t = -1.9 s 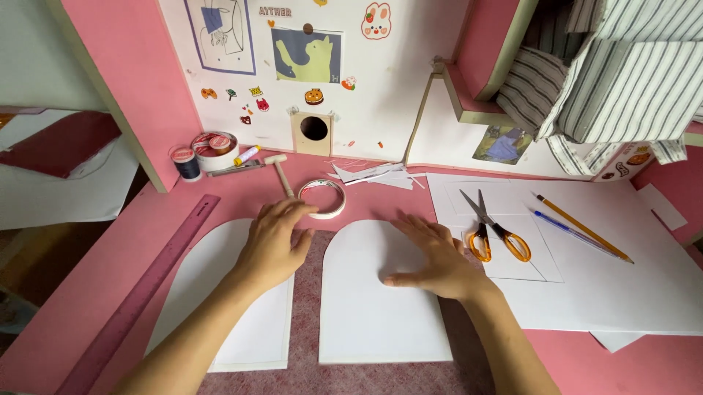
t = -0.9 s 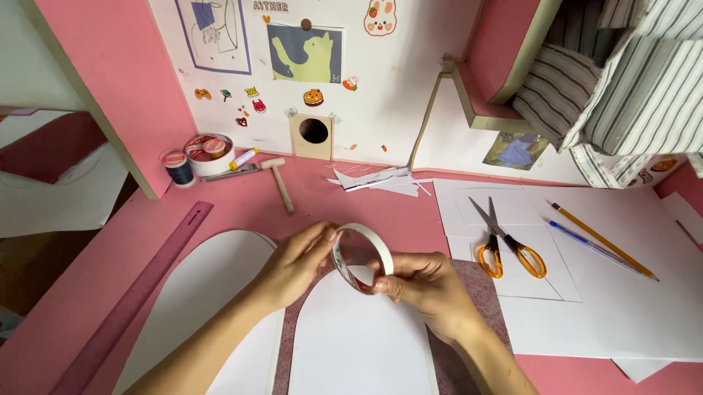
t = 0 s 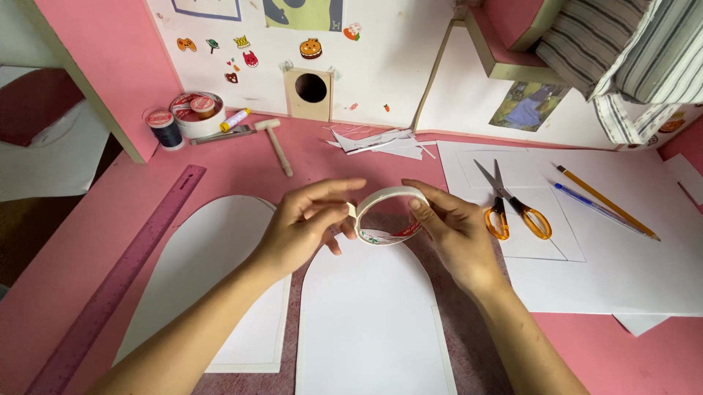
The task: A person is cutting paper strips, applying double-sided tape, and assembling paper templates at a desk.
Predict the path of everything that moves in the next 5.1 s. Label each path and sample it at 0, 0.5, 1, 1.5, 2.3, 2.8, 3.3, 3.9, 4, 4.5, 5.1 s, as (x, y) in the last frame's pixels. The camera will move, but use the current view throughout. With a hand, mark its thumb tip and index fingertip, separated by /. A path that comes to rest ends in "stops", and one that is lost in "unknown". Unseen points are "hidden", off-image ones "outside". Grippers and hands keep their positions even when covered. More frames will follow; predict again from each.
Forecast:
roll of white double-sided tape: (391, 215) (407, 225) (399, 229) (399, 216) (404, 215) (406, 217) (371, 202) (366, 214) (363, 210) (357, 202) (347, 212)
orange-handled scissors: (502, 192) (502, 192) (502, 192) (502, 192) (502, 192) (502, 192) (502, 192) (497, 190) (496, 189) (484, 181) (424, 204)
left hand: (344, 208)/(360, 183) (363, 246)/(366, 234) (351, 251)/(358, 241) (348, 232)/(358, 225) (335, 238)/(342, 224) (364, 220)/(317, 139) (376, 229)/(374, 182) (370, 234)/(371, 186) (367, 232)/(367, 180) (364, 222)/(364, 179) (356, 220)/(361, 189)
right hand: (411, 200)/(399, 183) (420, 203)/(413, 199) (404, 219)/(415, 191) (389, 231)/(386, 222) (393, 236)/(390, 231) (402, 212)/(401, 201) (386, 219)/(373, 210) (494, 218)/(508, 201) (503, 220)/(516, 200) (499, 217)/(504, 184) (454, 232)/(440, 191)

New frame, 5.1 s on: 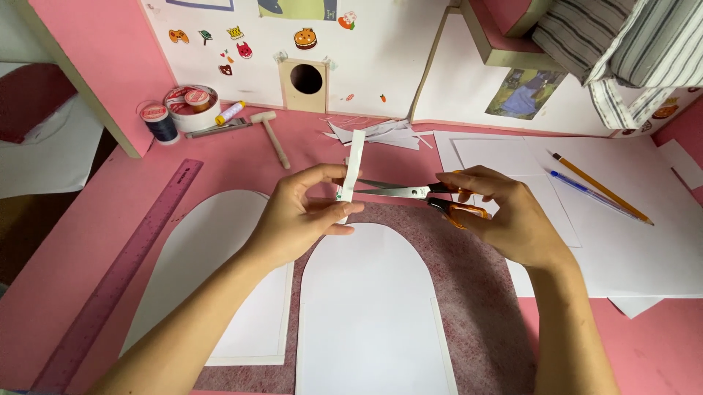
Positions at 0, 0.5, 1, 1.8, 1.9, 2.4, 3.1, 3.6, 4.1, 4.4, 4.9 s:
roll of white double-sided tape: (344, 200) (345, 204) (345, 204) (324, 181) (339, 187) stops
orange-handled scissors: (420, 192) (405, 202) (405, 199) (423, 171) (417, 177) (405, 182) (399, 182) (359, 211) (354, 209) (353, 212) (353, 216)
narrow white tape strip: hidden hidden (365, 158) (373, 157) (388, 173) (377, 195) (352, 189) (325, 158) (328, 162) (324, 160) (322, 159)
left hand: (353, 207)/(357, 177) (354, 212)/(360, 182) (355, 215)/(360, 168) (341, 212)/(362, 171) (358, 233)/(379, 190) (351, 213)/(359, 192) (354, 196)/(354, 201) (326, 169)/(303, 121) (327, 175)/(298, 121) (324, 173)/(294, 120) (324, 169)/(320, 147)
right hand: (449, 218)/(436, 177) (437, 226)/(417, 189) (438, 216)/(421, 192) (401, 202)/(415, 178) (393, 207)/(407, 173) (385, 215)/(392, 188) (387, 203)/(386, 189) (365, 243)/(346, 209) (354, 248)/(342, 204) (347, 253)/(342, 209) (345, 254)/(341, 210)

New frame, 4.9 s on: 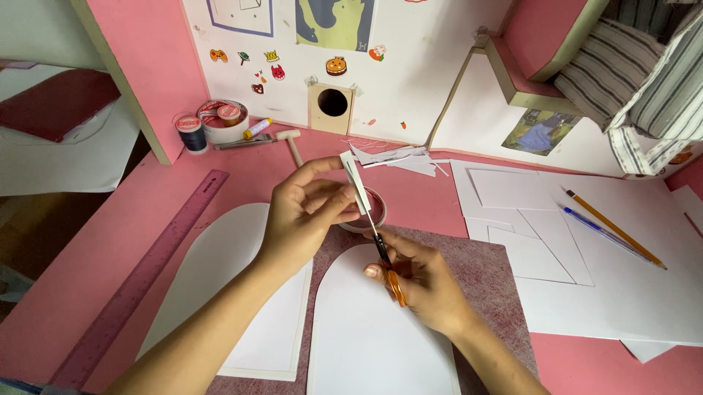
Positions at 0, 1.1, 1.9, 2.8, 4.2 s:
orange-handled scissors: (378, 237) (405, 226) (405, 230) (391, 241) (385, 239)
narrow white tape strip: (353, 181) (350, 161) (341, 172) (357, 193) (361, 203)
left hand: (354, 191)/(351, 169) (333, 168)/(333, 159) (333, 175)/(325, 159) (348, 192)/(316, 169) (353, 199)/(317, 188)
right hand: (365, 273)/(363, 230) (402, 258)/(373, 222) (403, 270)/(375, 229) (381, 269)/(375, 241) (368, 266)/(365, 252)

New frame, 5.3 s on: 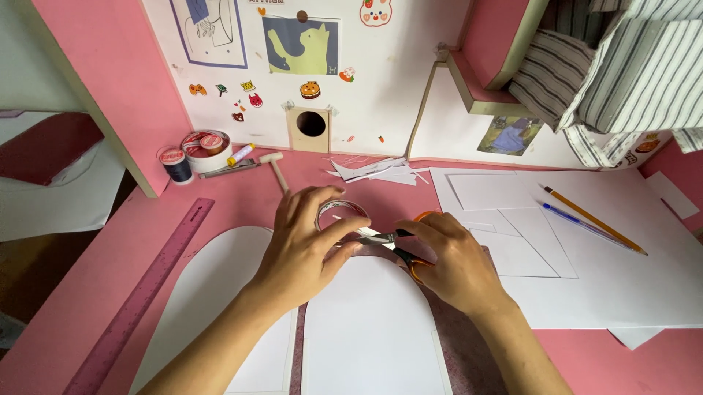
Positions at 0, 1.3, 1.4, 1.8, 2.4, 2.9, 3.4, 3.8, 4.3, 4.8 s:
orange-handled scissors: (387, 239) (453, 226) stops
narrow white tape strip: (343, 213) (339, 194) (341, 197) (343, 201) (351, 225) (320, 207) (335, 229) (322, 211) (337, 223) (339, 229)
narrow white tape strip: (368, 233) (366, 229) (368, 229) (366, 227) (369, 268) (370, 258) (371, 266) (362, 270) (359, 273) (357, 273)
left hand: (354, 241)/(363, 224) (355, 242)/(358, 234) (353, 244)/(358, 236) (335, 247)/(355, 236) (356, 260)/(353, 268) (344, 241)/(333, 243) (350, 270)/(347, 270) (337, 251)/(336, 247) (339, 273)/(345, 259) (338, 284)/(341, 270)
right hand: (420, 268)/(401, 227) (464, 264)/(471, 223) (465, 264)/(474, 230) (403, 253)/(419, 235) (380, 272)/(383, 264) (389, 259)/(392, 265) (382, 260)/(386, 269) (380, 268)/(384, 277) (377, 271)/(382, 277) (376, 272)/(382, 279)

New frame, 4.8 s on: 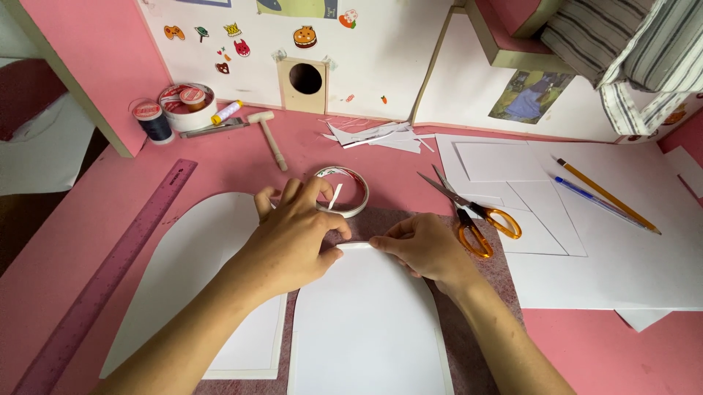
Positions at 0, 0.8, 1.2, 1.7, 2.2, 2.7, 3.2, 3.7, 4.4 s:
narrow white tape strip: (354, 246) (356, 248) (348, 252) (346, 253) (346, 252) (345, 252) (343, 252) (399, 208) (399, 208)
left hand: (333, 257)/(336, 242) (333, 263)/(339, 244) (328, 283)/(338, 233) (327, 285)/(337, 247) (327, 281)/(326, 259) stops
right hand: (375, 245)/(381, 252) (377, 245)/(386, 254) (367, 250)/(373, 255) (366, 252)/(373, 256) (365, 253)/(374, 255) (368, 247)/(382, 255) (359, 248)/(382, 256) (385, 237)/(399, 237) (395, 247)/(430, 213)

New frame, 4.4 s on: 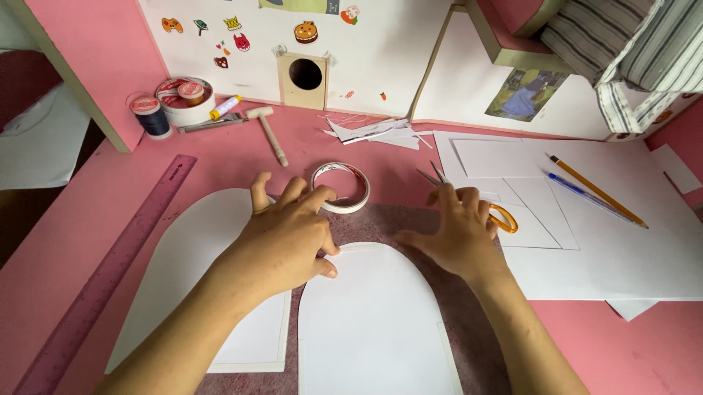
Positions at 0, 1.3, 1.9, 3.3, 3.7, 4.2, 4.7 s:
white arch-shaped paper template: (375, 325) (420, 292) (429, 288) stops
white arch-shaped paper template: (209, 281) (209, 281) (224, 329) (222, 311) stops
narrow white tape strip: hidden (299, 145) (280, 134) (318, 246) stops
left hand: (330, 273)/(327, 258) (264, 128)/(275, 106) (254, 112)/(257, 103) (325, 260)/(321, 228) (324, 264)/(323, 231) (322, 261)/(321, 227) (321, 260)/(320, 225)
right hand: (397, 242)/(431, 208) (374, 225)/(373, 205) outside/(239, 323) (278, 362)/(323, 290) (291, 343)/(324, 289) (296, 340)/(324, 292) (300, 340)/(323, 306)

